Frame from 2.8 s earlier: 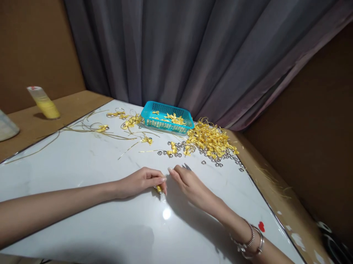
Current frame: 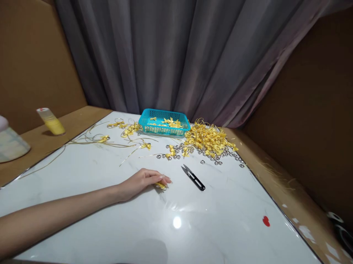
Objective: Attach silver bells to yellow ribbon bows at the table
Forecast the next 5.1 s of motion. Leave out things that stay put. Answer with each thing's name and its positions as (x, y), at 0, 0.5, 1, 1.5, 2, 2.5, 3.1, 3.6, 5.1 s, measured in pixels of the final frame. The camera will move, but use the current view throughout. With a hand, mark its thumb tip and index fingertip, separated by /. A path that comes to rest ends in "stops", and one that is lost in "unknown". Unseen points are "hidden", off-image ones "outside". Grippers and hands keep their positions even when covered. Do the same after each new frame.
yellow ribbon bow with silver bell: (161, 186) (160, 182) (159, 178) (169, 174) (167, 178) (166, 185) (164, 187) (163, 197) (164, 198)
left hand: (165, 177)/(168, 186) (164, 175)/(167, 183) (161, 171)/(169, 173) (161, 171)/(164, 167) (164, 182)/(170, 187) (164, 183)/(166, 194) (164, 185)/(165, 195) (164, 192)/(164, 202) (165, 196)/(158, 205)

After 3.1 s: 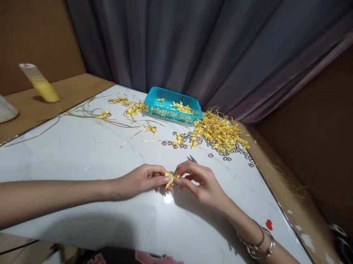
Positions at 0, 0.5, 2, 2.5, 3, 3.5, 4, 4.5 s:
yellow ribbon bow with silver bell: (171, 180) (168, 190) (168, 191) (173, 193) (172, 196) (171, 199) (166, 202) (166, 201)
left hand: (171, 179)/(171, 189) (170, 186)/(169, 196) (170, 189)/(161, 198) (159, 189)/(164, 190) (164, 190)/(165, 190) (164, 197)/(164, 202) (161, 186)/(163, 195) (155, 185)/(162, 199)
right hand: (178, 178)/(177, 180) (167, 178)/(171, 188) (175, 181)/(168, 186) (174, 183)/(176, 189) (180, 183)/(179, 191) (172, 190)/(175, 200) (171, 192)/(172, 204) (172, 196)/(170, 207)

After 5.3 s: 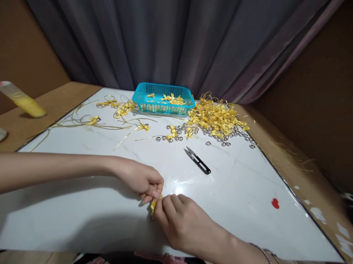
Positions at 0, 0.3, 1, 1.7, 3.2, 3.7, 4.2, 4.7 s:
yellow ribbon bow with silver bell: (154, 205) (162, 191) (158, 195) (157, 192) stops
left hand: (158, 196)/(152, 200) (154, 194)/(148, 199) (162, 192)/(151, 190) (158, 200)/(157, 199) (155, 193)/(156, 195) (154, 192)/(154, 194) (152, 192)/(154, 194) (153, 190)/(154, 193)
right hand: (165, 211)/(158, 204) (163, 206)/(156, 203) (165, 191)/(168, 200) (163, 183)/(169, 200) (168, 184)/(162, 189) (167, 189)/(155, 192) (166, 189)/(157, 193) (161, 185)/(158, 190)

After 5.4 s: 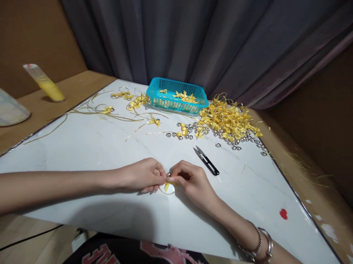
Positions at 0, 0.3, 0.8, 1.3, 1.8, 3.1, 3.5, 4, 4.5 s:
right hand: (170, 177)/(172, 182) (169, 181)/(171, 188) (168, 181)/(169, 185) (169, 178)/(173, 177) (169, 183)/(174, 177) (173, 179)/(172, 186) (167, 178)/(171, 182) (162, 188)/(173, 186) (180, 180)/(173, 185)

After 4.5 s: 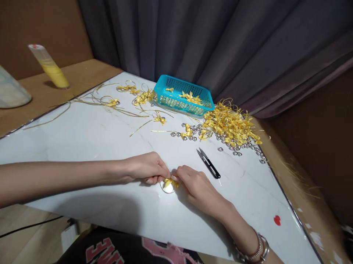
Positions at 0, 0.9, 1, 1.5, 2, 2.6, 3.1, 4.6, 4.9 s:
left hand: (171, 177)/(164, 182) (176, 177)/(164, 182) (175, 177)/(167, 184) (172, 180)/(173, 182) (170, 179)/(171, 183) (170, 181)/(170, 183) (171, 179)/(170, 182) (174, 185)/(168, 191) (174, 182)/(168, 189)
right hand: (183, 180)/(176, 185) (174, 172)/(175, 183) (174, 172)/(175, 182) (173, 173)/(174, 182) (177, 173)/(178, 185) (181, 180)/(177, 185) (176, 177)/(172, 169) (177, 178)/(173, 183) (176, 178)/(172, 183)

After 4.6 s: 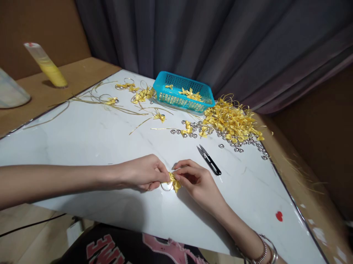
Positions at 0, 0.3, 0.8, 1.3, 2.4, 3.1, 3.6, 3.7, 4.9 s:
yellow ribbon bow with silver bell: (175, 182) (174, 183) (173, 182) (172, 179) (173, 181) (173, 181) (172, 179) (172, 179) (177, 190)
left hand: (174, 182)/(168, 188) (174, 179)/(168, 186) (169, 178)/(168, 176) (172, 177)/(169, 175) (173, 178)/(169, 178) (170, 175)/(166, 179) (167, 177)/(164, 182) (167, 176)/(163, 182) (171, 180)/(172, 183)
right hand: (177, 175)/(173, 180) (176, 175)/(172, 180) (178, 173)/(175, 178) (172, 174)/(176, 175) (171, 177)/(175, 177) (175, 174)/(179, 175) (174, 181)/(178, 180) (175, 178)/(180, 185) (170, 165)/(179, 175)

